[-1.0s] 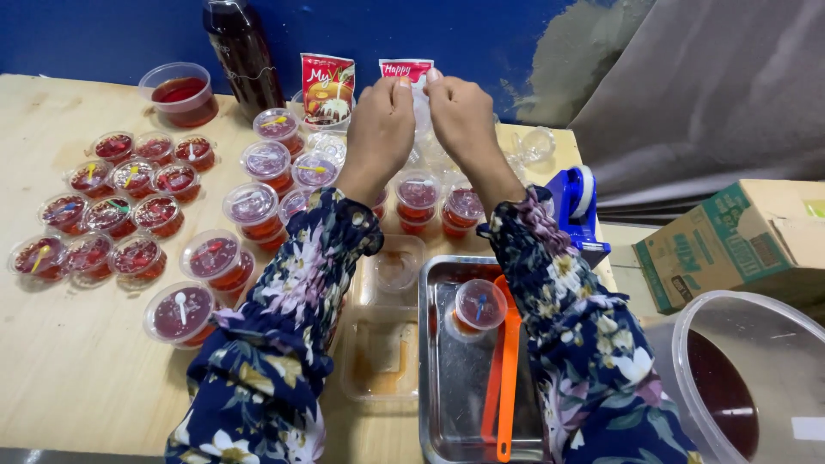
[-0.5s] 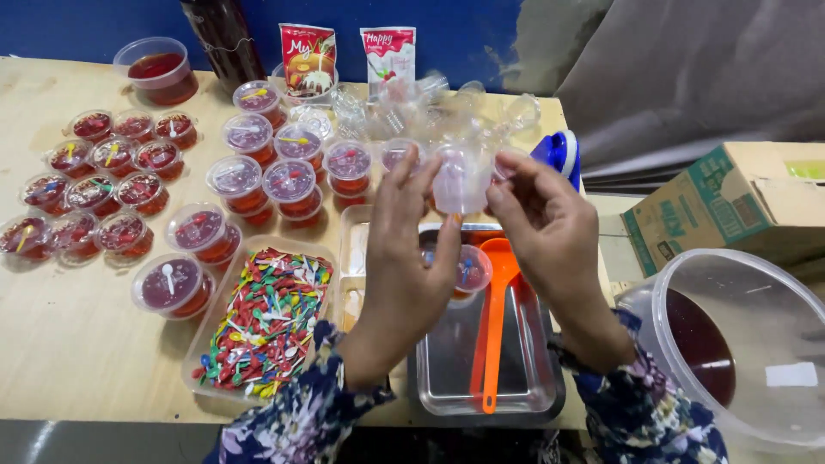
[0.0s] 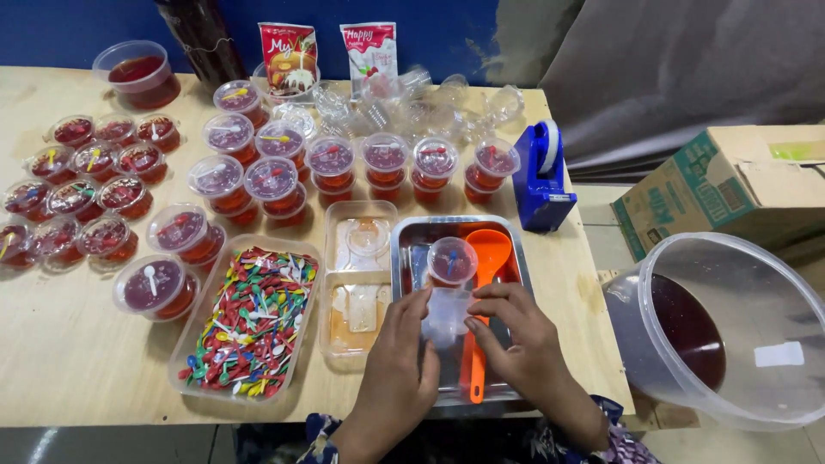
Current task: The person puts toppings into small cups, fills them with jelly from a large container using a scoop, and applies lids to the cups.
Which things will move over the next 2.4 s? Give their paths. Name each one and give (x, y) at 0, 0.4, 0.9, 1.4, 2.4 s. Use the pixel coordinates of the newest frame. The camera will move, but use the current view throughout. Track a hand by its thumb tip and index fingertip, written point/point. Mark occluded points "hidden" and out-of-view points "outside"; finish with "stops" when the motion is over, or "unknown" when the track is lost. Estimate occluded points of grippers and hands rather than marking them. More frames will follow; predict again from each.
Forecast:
lidded jelly cup with blue spoon: (451, 263) (451, 263) (453, 259) (449, 261) (427, 198)
left hand: (430, 346)/(432, 290) (424, 323)/(437, 283) (439, 266)/(438, 245) (439, 262)/(430, 240) (409, 197)/(413, 182)
right hand: (470, 322)/(470, 308) (483, 310)/(482, 306) (470, 253)/(466, 238) (466, 254)/(460, 240) (444, 194)/(433, 183)

